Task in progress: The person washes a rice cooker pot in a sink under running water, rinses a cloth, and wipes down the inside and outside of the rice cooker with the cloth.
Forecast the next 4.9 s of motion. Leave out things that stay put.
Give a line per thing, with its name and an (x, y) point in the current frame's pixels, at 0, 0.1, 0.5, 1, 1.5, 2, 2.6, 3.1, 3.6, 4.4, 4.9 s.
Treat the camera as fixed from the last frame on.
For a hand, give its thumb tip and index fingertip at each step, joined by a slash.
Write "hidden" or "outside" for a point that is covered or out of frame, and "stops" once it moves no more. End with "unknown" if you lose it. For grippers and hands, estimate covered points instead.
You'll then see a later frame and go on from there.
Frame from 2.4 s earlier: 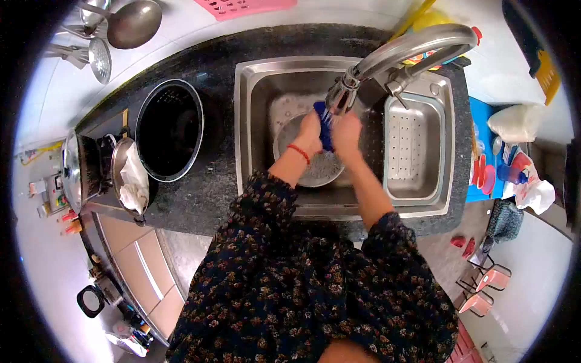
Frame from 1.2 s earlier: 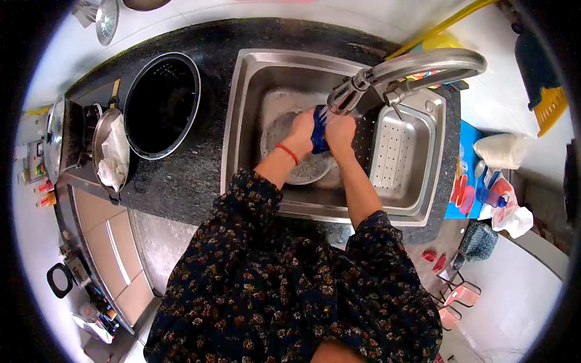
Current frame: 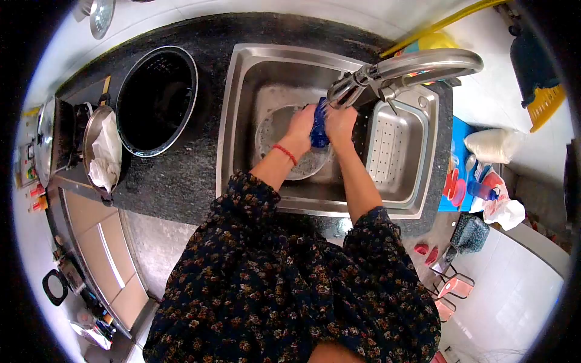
blue cloth: (320, 125) (310, 126) (319, 111) (318, 117) (319, 119) (317, 112) (317, 127) (322, 127) (327, 127) (334, 123) (317, 143)
left hand: (314, 102)/(323, 109) (308, 99)/(318, 105) (314, 88)/(321, 99) (312, 99)/(322, 102) (314, 100)/(316, 105) (311, 96)/(319, 92) (327, 101)/(330, 102) (318, 92)/(316, 92) (334, 94)/(337, 100) (329, 81)/(330, 91) (314, 96)/(306, 113)
right hand: (330, 99)/(331, 107) (313, 106)/(316, 111) (343, 106)/(325, 106) (332, 108)/(333, 103) (335, 97)/(330, 93) (345, 90)/(334, 82) (307, 129)/(304, 124) (304, 127)/(309, 115) (335, 110)/(321, 108) (357, 113)/(353, 111) (337, 121)/(308, 126)

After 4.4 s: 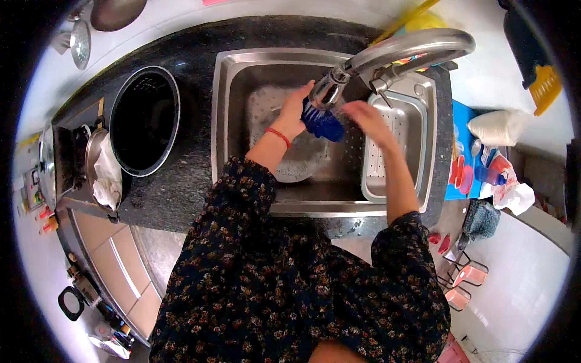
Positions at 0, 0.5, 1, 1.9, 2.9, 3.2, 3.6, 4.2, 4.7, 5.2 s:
blue cloth: (323, 123) (306, 146) (281, 165) (157, 299) (115, 327) (104, 316) (82, 317) (74, 286) stops
left hand: (313, 80)/(316, 90) (297, 98)/(290, 117) (281, 124)/(280, 144) (143, 298)/(141, 282) (115, 322)/(110, 321) (107, 314)/(109, 314) (77, 314)/(74, 314) (88, 307)/(85, 307) stops
right hand: (348, 109)/(344, 107) (324, 122)/(296, 129) (265, 178)/(271, 174) (153, 305)/(149, 297) (113, 329)/(111, 335) (96, 314)/(92, 317) (68, 295)/(63, 291) (76, 289)/(72, 287) (74, 286)/(72, 287) (77, 292)/(77, 291)

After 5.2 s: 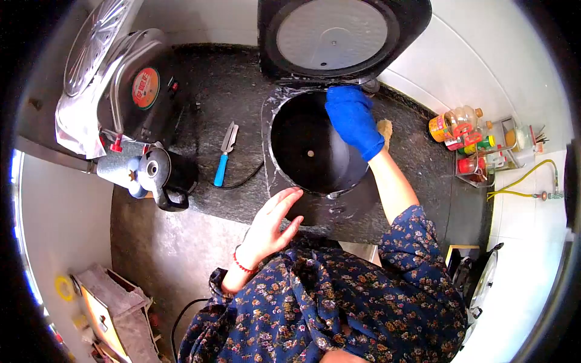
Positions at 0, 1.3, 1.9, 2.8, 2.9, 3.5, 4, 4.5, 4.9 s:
blue cloth: (353, 120) (282, 158) (336, 226) (303, 218) (290, 204) (295, 211) (306, 222) (313, 225) (299, 217)
left hand: (300, 219)/(301, 192) (237, 206)/(233, 184) (227, 195)/(218, 172) (218, 202)/(207, 181) (219, 202)/(210, 180) (221, 208)/(210, 188) (223, 202)/(214, 181) (224, 194)/(215, 174) (222, 201)/(214, 181)
right hand: (333, 108)/(334, 105) (267, 148)/(269, 133) (322, 205)/(317, 182) (286, 205)/(284, 182) (270, 199)/(268, 173) (279, 202)/(280, 177) (291, 213)/(288, 187) (289, 217)/(289, 189) (278, 213)/(273, 195)

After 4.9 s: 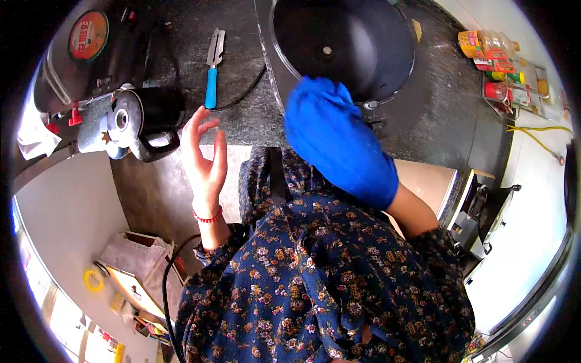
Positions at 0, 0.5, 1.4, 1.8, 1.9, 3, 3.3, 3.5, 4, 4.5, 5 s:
blue cloth: (338, 142) (329, 135) (352, 149) (394, 135) (349, 131) (378, 131) (373, 139) (358, 147) (431, 138) (392, 27) (390, 58)
left hand: (220, 132)/(203, 108) (220, 141)/(204, 118) (219, 141)/(204, 119) (250, 109)/(251, 78) (262, 105)/(269, 75) (280, 104)/(289, 81) (283, 104)/(294, 83) (287, 104)/(298, 83) (290, 104)/(299, 83) (355, 133)/(332, 95) (344, 116)/(327, 94)
right hand: (307, 138)/(296, 111) (297, 121)/(293, 100) (321, 129)/(320, 100) (301, 132)/(296, 101) (304, 134)/(299, 103) (364, 119)/(374, 98) (334, 139)/(350, 126) (326, 134)/(334, 124) (414, 121)/(412, 99) (365, 33)/(354, 21) (322, 94)/(324, 96)

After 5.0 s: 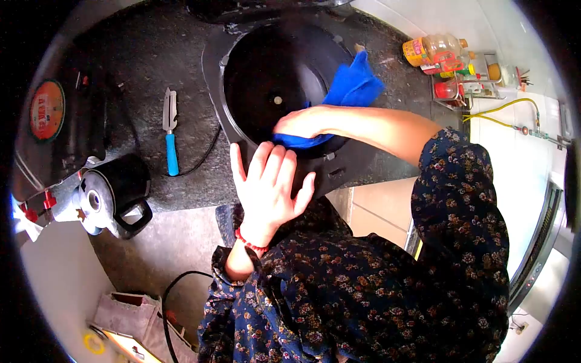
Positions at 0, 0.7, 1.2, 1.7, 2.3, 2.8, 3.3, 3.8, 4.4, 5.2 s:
blue cloth: (343, 98) (301, 77) (277, 77) (280, 116) (324, 91) (264, 121) (315, 18) (242, 36) (266, 25) (234, 21)
left hand: (310, 172)/(291, 155) (310, 174)/(299, 155) (311, 172)/(297, 153) (308, 171)/(297, 153) (303, 173)/(296, 154) (307, 175)/(300, 155) (312, 175)/(305, 154) stops
right hand: (283, 147)/(286, 147) (285, 82)/(287, 83) (295, 76)/(288, 63) (276, 135)/(282, 141) (319, 99)/(320, 95) (252, 116)/(252, 129) (337, 16)/(329, 1) (250, 57)/(238, 49) (277, 35)/(268, 24) (258, 16)/outside

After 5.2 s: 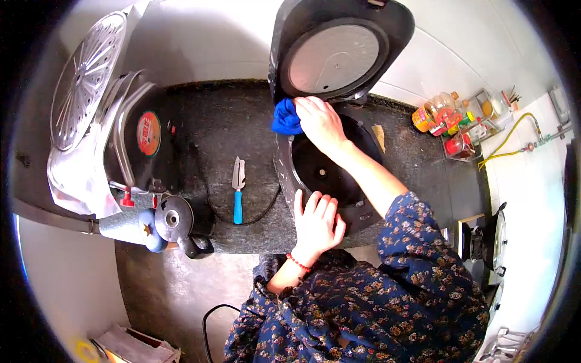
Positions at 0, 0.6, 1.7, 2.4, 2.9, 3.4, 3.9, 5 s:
blue cloth: (287, 117) (392, 81) (323, 110) (311, 113) (373, 40) (356, 44) (312, 20) (288, 81)
right hand: (300, 114)/(296, 103) (371, 92)/(378, 84) (334, 120)/(335, 118) (313, 122)/(313, 122) (350, 36)/(355, 26) (338, 39)/(350, 9) (287, 13)/(291, 11) (283, 58)/(278, 51)

